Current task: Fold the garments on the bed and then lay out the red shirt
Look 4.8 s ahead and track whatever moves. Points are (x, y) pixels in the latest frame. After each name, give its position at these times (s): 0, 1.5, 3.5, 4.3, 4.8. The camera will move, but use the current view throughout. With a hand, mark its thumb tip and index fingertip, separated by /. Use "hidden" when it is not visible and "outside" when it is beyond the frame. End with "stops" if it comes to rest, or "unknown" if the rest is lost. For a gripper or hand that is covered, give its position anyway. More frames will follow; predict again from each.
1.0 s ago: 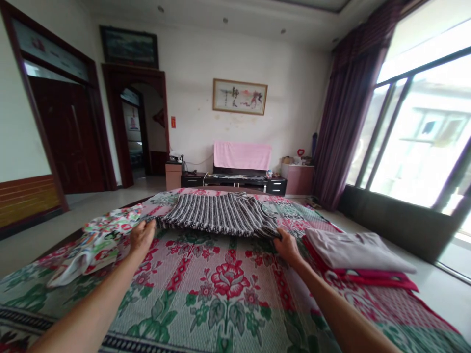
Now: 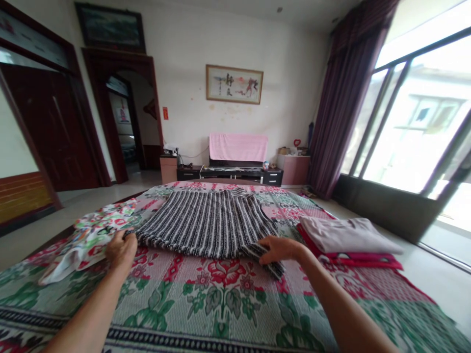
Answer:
left hand: (129, 233)/(130, 229) (178, 243)/(176, 247) (129, 256)/(141, 252) (125, 246)/(134, 245) unknown
right hand: (262, 263)/(260, 259) (264, 232)/(266, 238) (276, 258)/(267, 260) (276, 246)/(269, 251) unknown

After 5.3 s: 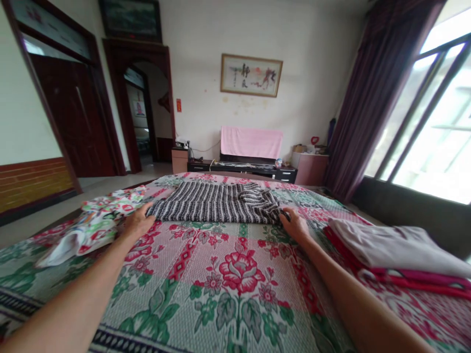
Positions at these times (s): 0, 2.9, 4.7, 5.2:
black and white striped sweater: (217, 202) (221, 210) stops
right hand: (282, 214)/(283, 210) (296, 222)/(299, 228) (251, 237)/(248, 231) (269, 229)/(275, 221)

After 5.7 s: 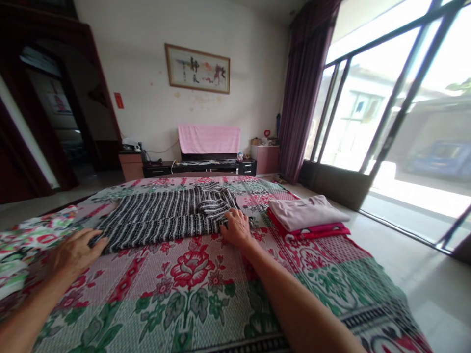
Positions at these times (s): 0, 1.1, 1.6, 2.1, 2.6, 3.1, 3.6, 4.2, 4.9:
black and white striped sweater: (173, 215) (169, 215) (168, 229) (169, 239) (174, 239) (172, 238) (178, 239) stops
left hand: (103, 237)/(103, 237) (80, 245)/(95, 239) (69, 267)/(83, 265) (92, 252)/(106, 245) (158, 235)/(156, 230) stops
right hand: (222, 225)/(224, 218) (232, 220)/(224, 223) (240, 236)/(231, 238) (229, 226)/(221, 228) (197, 232)/(198, 226) (228, 207)/(227, 200) (241, 209)/(242, 210) (245, 209)/(245, 205) (222, 201)/(228, 196)

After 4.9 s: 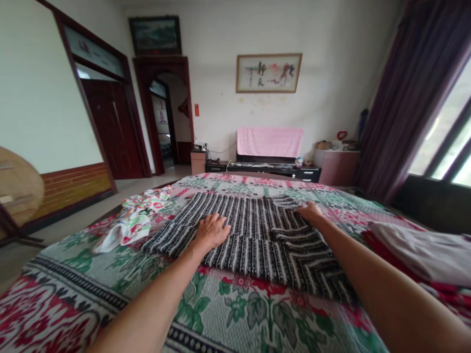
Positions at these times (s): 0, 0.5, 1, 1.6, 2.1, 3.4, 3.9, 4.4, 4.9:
left hand: (228, 226)/(226, 223) (228, 226)/(226, 223) (228, 225)/(226, 222) (228, 226)/(226, 223) (219, 219)/(218, 224) (202, 214)/(204, 211) (223, 224)/(225, 221) stops

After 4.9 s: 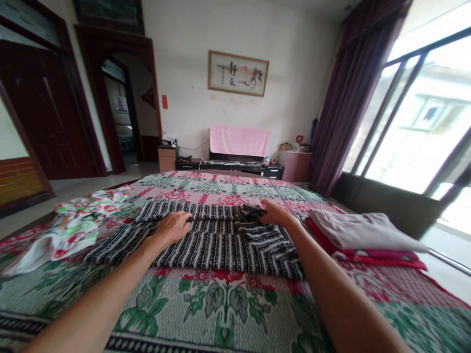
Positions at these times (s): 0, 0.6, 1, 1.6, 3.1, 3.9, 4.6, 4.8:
left hand: (189, 222)/(193, 216) (245, 216)/(237, 205) (237, 209)/(244, 205) (235, 222)/(246, 211) (241, 219)/(249, 218) (220, 213)/(223, 213) (228, 222)/(231, 221) (228, 225)/(232, 221)
right hand: (260, 221)/(259, 200) (276, 217)/(271, 213) (276, 210)/(272, 203) (284, 206)/(283, 201) unknown

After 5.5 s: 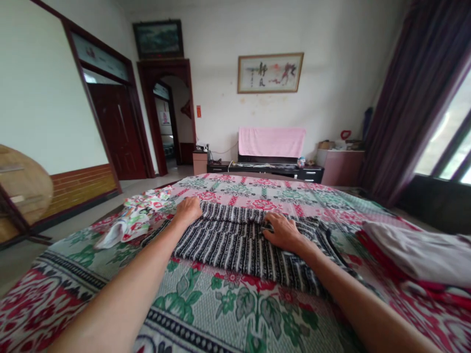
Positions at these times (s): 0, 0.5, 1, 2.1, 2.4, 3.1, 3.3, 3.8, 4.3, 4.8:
black and white striped sweater: (237, 237) (233, 237) (233, 238) (234, 236) (233, 237) (234, 238) (230, 236) stops
left hand: (198, 212)/(199, 210) (180, 210)/(185, 207) (179, 214)/(185, 212) (201, 215)/(193, 213) (200, 215)/(192, 211) (245, 226)/(251, 221) (244, 226)/(250, 225) (245, 228)/(250, 225) (240, 230)/(242, 222) (209, 237)/(210, 230)
right hand: (263, 230)/(261, 222) (252, 234)/(251, 229) (252, 235)/(251, 228) (232, 250)/(227, 239) (238, 239)/(235, 236) (261, 235)/(262, 226) (264, 234)/(260, 229) (256, 232)/(258, 228) stops

